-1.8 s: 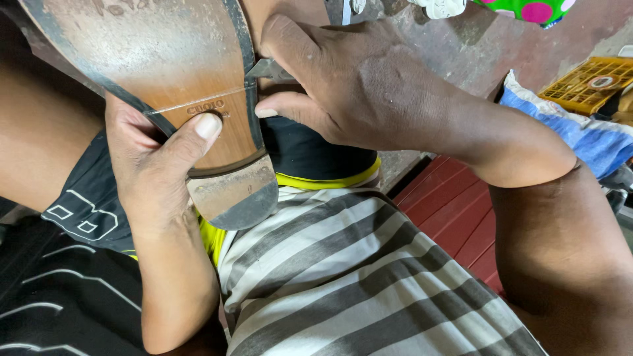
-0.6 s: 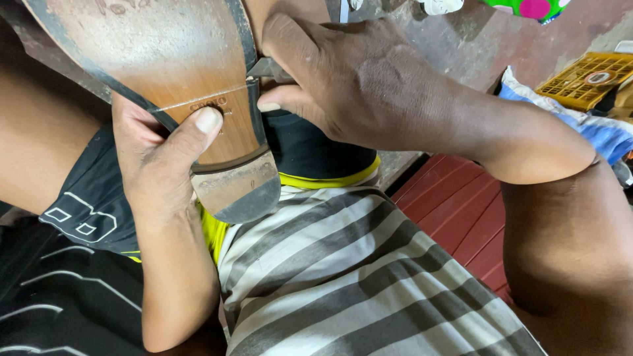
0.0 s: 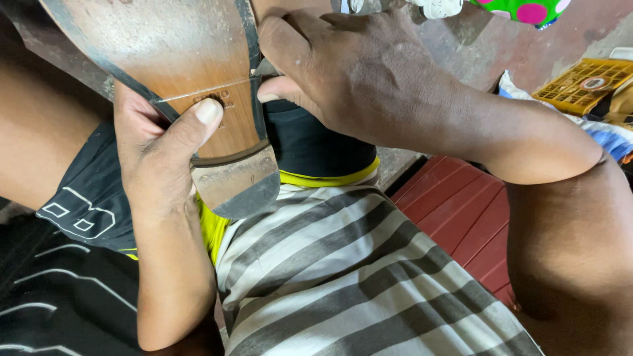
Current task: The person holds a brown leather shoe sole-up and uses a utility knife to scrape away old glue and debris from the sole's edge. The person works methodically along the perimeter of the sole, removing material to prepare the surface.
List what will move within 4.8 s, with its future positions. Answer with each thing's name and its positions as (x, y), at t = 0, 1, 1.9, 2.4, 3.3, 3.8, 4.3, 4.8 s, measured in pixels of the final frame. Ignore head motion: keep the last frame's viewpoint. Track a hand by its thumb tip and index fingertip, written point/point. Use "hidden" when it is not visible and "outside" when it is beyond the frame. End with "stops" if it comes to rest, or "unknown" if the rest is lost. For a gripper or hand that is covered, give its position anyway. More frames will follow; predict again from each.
brown leather shoe: (186, 67) (194, 64) (187, 62) (191, 58) (81, 48) (226, 167) (199, 115) (132, 85)
utility knife: (267, 68) (296, 58) (271, 59) (275, 58) (376, 72) (388, 65) (348, 84) (313, 100)
left hand: (213, 106)/(180, 51) (219, 105)/(182, 44) (217, 102)/(173, 41) (217, 100)/(179, 45) (54, 191)/(91, 74) (77, 244)/(95, 163) (221, 196)/(200, 159) (213, 149)/(195, 128)
right hand: (275, 96)/(288, 43) (273, 74)/(297, 50) (278, 100)/(271, 2) (284, 96)/(286, 21) (317, 148)/(311, 34) (334, 152)/(262, 64) unknown

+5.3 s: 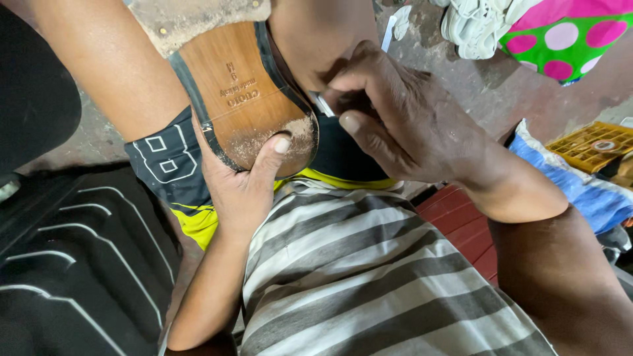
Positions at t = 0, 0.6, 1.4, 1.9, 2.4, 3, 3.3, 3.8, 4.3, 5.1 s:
utility knife: (326, 104) (304, 123) (312, 109) (314, 111) (314, 111) (315, 112) (313, 112) (309, 110) (316, 116) (306, 106)
left hand: (283, 139)/(219, 97) (283, 143)/(243, 110) (292, 137)/(228, 94) (306, 133)/(219, 87) (305, 132)/(214, 78) (305, 125)/(223, 80) (303, 126)/(219, 80) (302, 125)/(225, 84) (308, 133)/(221, 82) (302, 116)/(235, 75)
right hand: (337, 116)/(342, 91) (326, 130)/(307, 95) (329, 125)/(328, 81) (335, 121)/(323, 82) (339, 119)/(323, 83) (345, 112)/(321, 84) (348, 111)/(326, 87) (340, 103)/(328, 84) (338, 120)/(326, 85) (330, 110)/(326, 79)

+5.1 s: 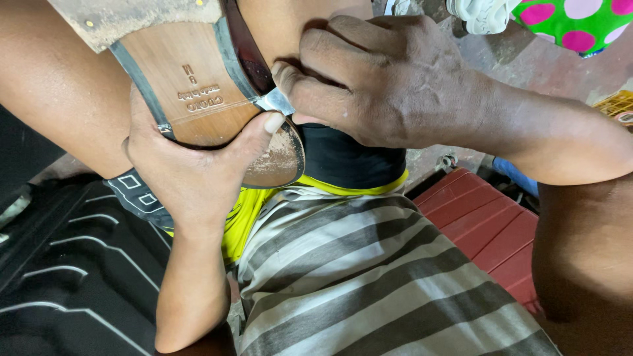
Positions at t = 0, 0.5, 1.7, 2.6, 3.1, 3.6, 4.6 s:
brown leather shoe: (190, 71) (194, 73) (196, 70) (192, 72) (199, 72) (204, 72) (198, 71)
left hand: (278, 113)/(200, 77) (286, 121)/(190, 82) (281, 113)/(187, 75) (277, 111)/(190, 77) (284, 116)/(194, 79) (289, 118)/(191, 82) (281, 110)/(189, 80)
right hand: (304, 103)/(293, 70) (309, 119)/(290, 74) (312, 99)/(289, 65) (306, 104)/(292, 68) (322, 112)/(300, 68) (321, 113)/(305, 74) (309, 113)/(302, 65)

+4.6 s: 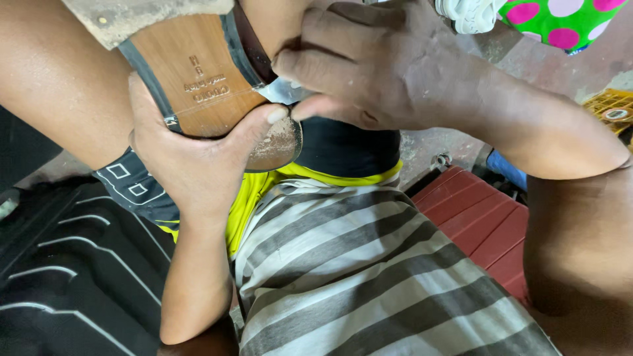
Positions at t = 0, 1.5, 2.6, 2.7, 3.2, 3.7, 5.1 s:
brown leather shoe: (196, 67) (145, 36) (182, 57) (180, 71) (214, 74) (214, 66) (214, 72)
utility knife: (282, 91) (424, 67) (307, 36) (310, 33) (314, 18) (313, 28) (298, 21)
left hand: (278, 107)/(187, 77) (210, 105)/(173, 51) (186, 129)/outside (197, 132)/outside (205, 137)/(71, 67) (208, 144)/(72, 73) (211, 144)/(65, 85)
right hand: (306, 111)/(300, 62) (397, 90)/(377, 70) (323, 43)/(320, 23) (319, 38)/(323, 12) (301, 43)/outside (306, 47)/(321, 5) (302, 42)/(320, 5)

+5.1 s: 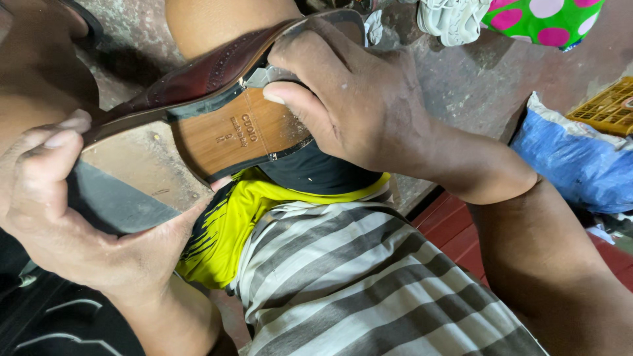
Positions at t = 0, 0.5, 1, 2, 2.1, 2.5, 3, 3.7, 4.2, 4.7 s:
brown leather shoe: (208, 121) (209, 117) (214, 117) (199, 106) (202, 106) (205, 107) (198, 111) (208, 108) (210, 116) (218, 116)
utility knife: (271, 76) (261, 76) (262, 81) (307, 76) (310, 80) (307, 77) (287, 76) (284, 91) (305, 75) (295, 73)
left hand: (211, 181)/(85, 154) (215, 177)/(89, 152) (220, 168)/(85, 139) (204, 167)/(51, 132) (203, 167)/(53, 132) (205, 165)/(59, 131) (202, 169)/(59, 132) (202, 168)/(63, 126) (209, 169)/(79, 134) (206, 169)/(89, 136)
right hand: (278, 91)/(288, 62) (277, 96)/(289, 75) (282, 103)/(292, 85) (338, 104)/(315, 60) (336, 101)/(315, 68) (319, 107)/(320, 81) (309, 102)/(297, 47) (304, 102)/(305, 83) (314, 88)/(316, 57) (289, 92)/(307, 57)

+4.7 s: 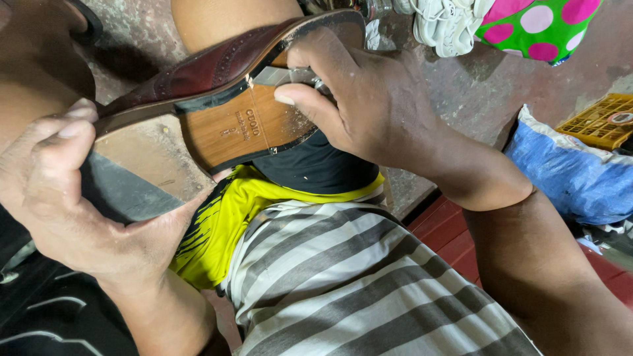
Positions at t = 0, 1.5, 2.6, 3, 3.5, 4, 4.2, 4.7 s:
utility knife: (295, 76) (270, 71) (266, 77) (270, 74) (269, 78) (270, 82) (270, 81) (272, 86)
left hand: (204, 169)/(89, 135) (224, 172)/(92, 139) (228, 162)/(102, 137) (229, 164)/(101, 139) (232, 166)/(102, 136) (228, 165)/(104, 134) (227, 166)/(105, 134) (225, 169)/(102, 132)
right hand: (288, 95)/(306, 61) (278, 82)/(299, 65) (285, 93)/(298, 70) (285, 91)/(309, 64) (282, 97)/(297, 72) (289, 98)/(295, 77) (288, 101)/(297, 79) (286, 101)/(302, 86)

